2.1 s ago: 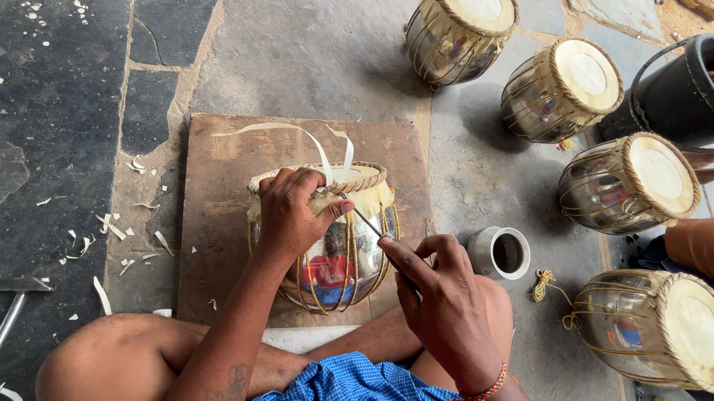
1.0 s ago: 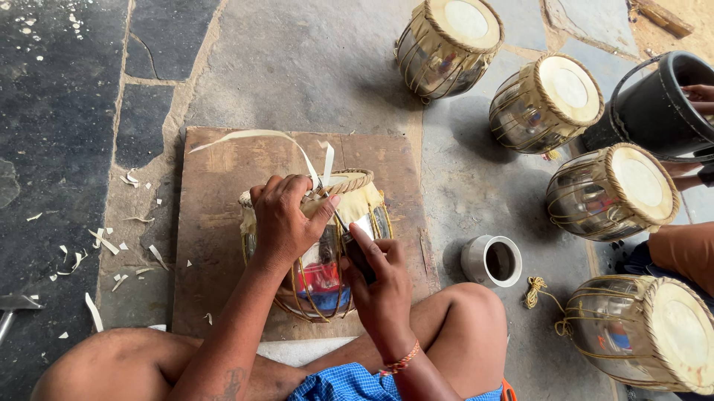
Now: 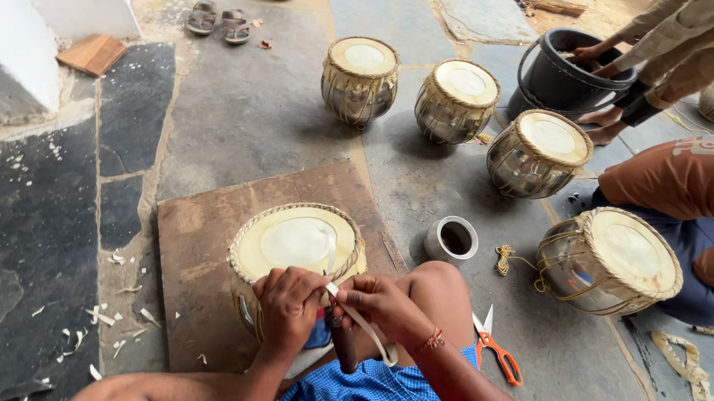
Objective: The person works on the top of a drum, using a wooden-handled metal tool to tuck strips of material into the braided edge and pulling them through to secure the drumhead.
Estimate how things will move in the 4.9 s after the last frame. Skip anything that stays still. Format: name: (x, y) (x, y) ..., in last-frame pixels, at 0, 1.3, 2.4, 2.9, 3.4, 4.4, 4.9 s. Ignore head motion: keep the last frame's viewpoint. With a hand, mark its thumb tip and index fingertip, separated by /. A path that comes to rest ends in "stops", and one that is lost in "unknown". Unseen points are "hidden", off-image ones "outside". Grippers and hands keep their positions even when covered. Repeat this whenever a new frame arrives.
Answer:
wooden-handled awl: (341, 334) (330, 352) (336, 346) (337, 345) (336, 346) (340, 350) (340, 353)
long white hide strip: (366, 325) (327, 278) (328, 282) (324, 278) (330, 276) (330, 281) (352, 315)
left hand: (323, 284)/(326, 279) (350, 303)/(341, 293) (343, 304)/(338, 297) (340, 303)/(332, 302) (343, 303)/(335, 301) (346, 307)/(338, 305) (346, 311)/(342, 306)
right hand: (347, 290)/(337, 301) (355, 308)/(343, 299) (354, 309)/(358, 279) (361, 309)/(359, 287) (352, 308)/(346, 292) (352, 313)/(348, 306) (366, 311)/(367, 311)

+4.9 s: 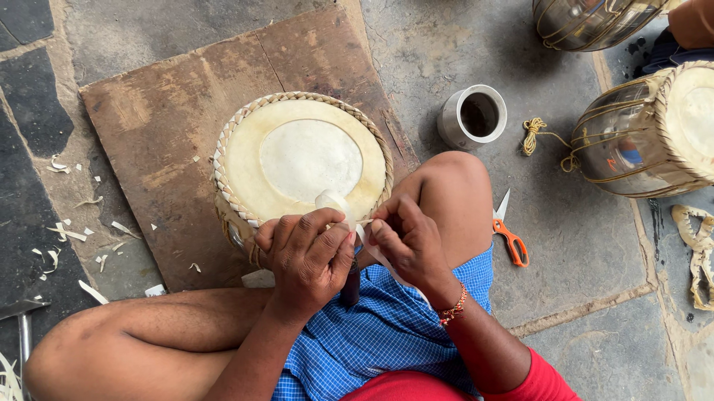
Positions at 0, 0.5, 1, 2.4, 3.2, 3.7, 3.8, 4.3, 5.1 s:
metal drum with braided rim: (302, 176) (286, 159) (272, 154) (259, 164) (261, 165) (259, 160) (261, 164) (254, 162) (266, 193)
wooden-handled awl: (350, 284) (341, 236) (340, 315) (342, 310) (350, 195) (349, 189) (343, 190) (319, 189) (340, 280)
long white hide strip: (363, 234) (291, 119) (245, 113) (315, 204) (338, 295) stops
short white hide strip: hidden (252, 81) (252, 81) (252, 81) (252, 81) (252, 81) (252, 81) (252, 81) (302, 236)
left hand: (354, 233)/(348, 228) (316, 159)/(309, 147) (279, 146)/(276, 131) (270, 168)/(273, 143) (277, 137)/(265, 132) (305, 160)/(259, 140) (303, 159)/(256, 141) (291, 145)/(248, 137) (305, 224)/(305, 217)
right hand: (381, 223)/(382, 222) (339, 221)/(320, 205) (354, 310)/(336, 310) (327, 285)/(332, 277) (361, 217)/(355, 174) (356, 211)/(349, 172) (351, 210)/(345, 173) (326, 210)/(325, 177) (365, 242)/(349, 239)

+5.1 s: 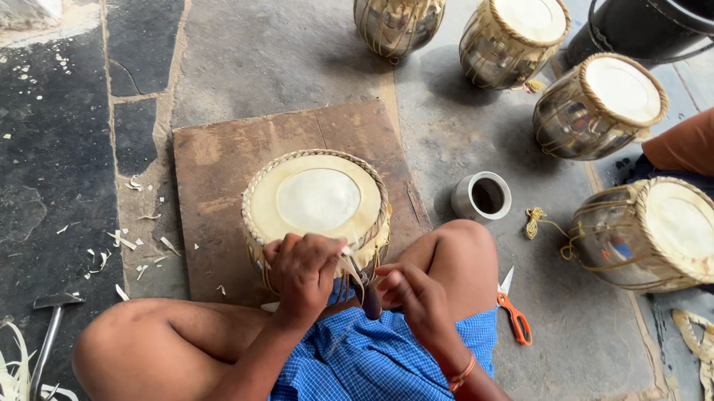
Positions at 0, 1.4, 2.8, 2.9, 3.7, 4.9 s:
metal drum with braided rim: (317, 217) (330, 223) (325, 218) (325, 216) (326, 212) (324, 209)
wooden-handled awl: (368, 294) (377, 310) (374, 299) (373, 297) (379, 294) (374, 286)
left hand: (343, 247)/(344, 241) (372, 273)/(366, 256) (359, 266)/(352, 264) (359, 266)/(352, 267) stops
right hand: (385, 275)/(371, 272) (378, 288)/(349, 254) (366, 267)/(361, 253) (367, 268)/(361, 254) (365, 268)/(360, 255) (384, 266)/(389, 260)

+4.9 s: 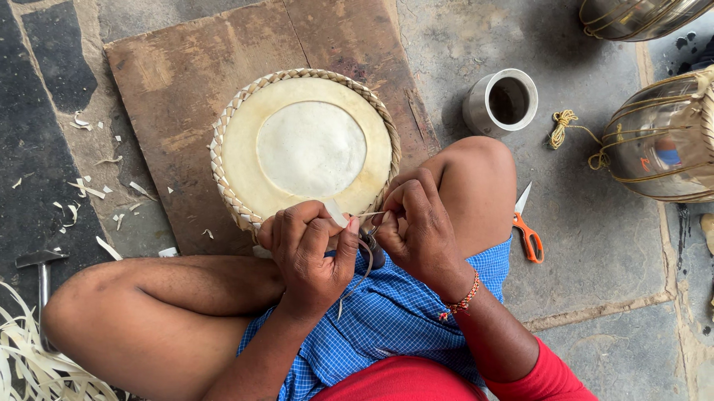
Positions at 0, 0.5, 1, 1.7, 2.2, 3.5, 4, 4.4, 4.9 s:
metal drum with braided rim: (306, 153) (286, 134) (287, 148) (339, 148) (310, 169) (305, 177) (291, 173) stops
wooden-handled awl: (371, 247) (353, 225) (330, 174) (403, 211) (363, 250) (372, 276) (357, 268) stops
short white hide strip: (339, 214) (316, 160) (276, 77) (390, 64) hidden (331, 232) (331, 220) stops
left hand: (357, 221)/(342, 226) (332, 171)/(317, 174) (300, 114)/(286, 89) (391, 147)/(393, 134) (350, 201)/(345, 187) (363, 240)/(354, 228) (343, 232)/(330, 226) stops
right hand: (386, 215)/(392, 209) (347, 245)/(359, 206) (330, 195)/(330, 163) (400, 228)/(388, 206) (359, 269)/(370, 234) (374, 262)/(333, 225) (368, 226)/(351, 204) (368, 223)/(353, 211) (368, 222)/(354, 210)

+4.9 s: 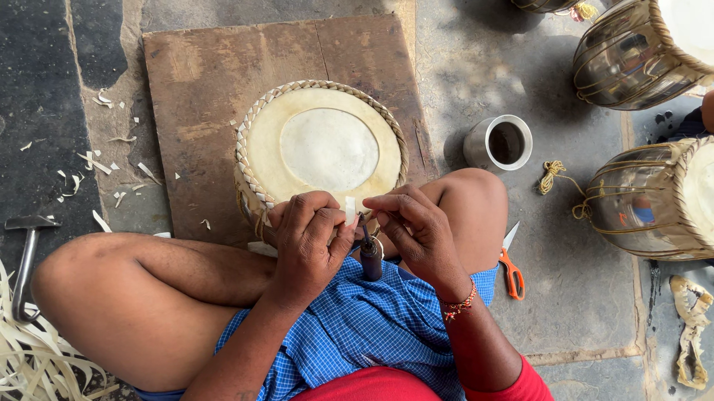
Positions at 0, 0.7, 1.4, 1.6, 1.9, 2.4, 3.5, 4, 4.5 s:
metal drum with braided rim: (321, 156) (324, 157) (325, 160) (329, 157) (315, 146) (301, 147) (316, 153) (314, 141) (306, 150)
wooden-handled awl: (370, 253) (380, 250) (385, 254) (386, 256) (356, 236) (360, 279) stops
short white hide strip: (350, 209) (348, 205) (360, 221) (374, 215) (341, 139) (297, 62) (362, 204) (351, 185) (362, 193)
left hand: (357, 221)/(345, 218) (361, 219)/(348, 219) (370, 226)/(360, 226) (374, 225)/(365, 221) (351, 168)/(341, 157) (308, 81)/(300, 74) (334, 173)/(323, 157) (334, 177)/(341, 168) (331, 169)/(317, 152)
right hand: (380, 217)/(369, 204) (371, 221)/(363, 201) (394, 209)/(391, 206) (403, 218)/(403, 213) (362, 258)/(356, 234) (356, 296)/(356, 246) (381, 234)/(395, 233) (370, 189)/(374, 195) (355, 231)/(371, 226)

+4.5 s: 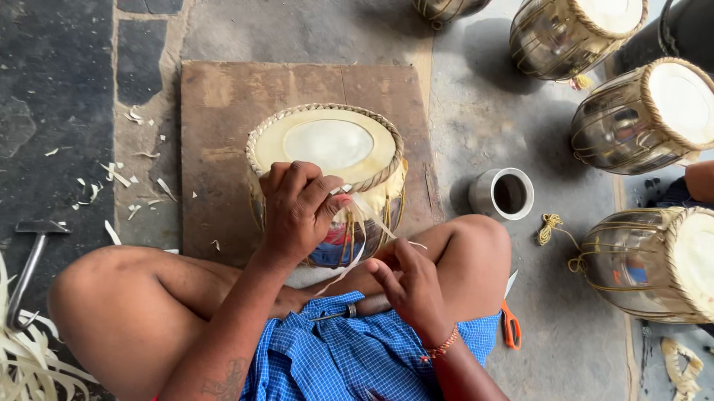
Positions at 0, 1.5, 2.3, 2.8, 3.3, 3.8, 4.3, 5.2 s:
metal drum with braided rim: (326, 178) (334, 169) (313, 162) (316, 158) (315, 158) (332, 180) stops
wooden-handled awl: (366, 306) (552, 189) (354, 148) (303, 150) (307, 198) (323, 217) stops
long white hide strip: (353, 261) (353, 261) (353, 261) (353, 261) (353, 261) (327, 295) (322, 294) (314, 277)
left hand: (351, 197)/(339, 181) (334, 218)/(333, 207) (316, 208)/(317, 194) (309, 202)/(311, 194) (300, 200)/(299, 194) (323, 272)/(315, 275) (313, 269)/(319, 277) (310, 276)/(318, 267)
right hand: (368, 257)/(382, 253) (537, 192)/(563, 178) (366, 122)/(376, 101) (300, 121)/(288, 135) (302, 149)/(300, 169) (331, 307)/(331, 305) (339, 295)/(338, 302) (340, 293)/(344, 286)

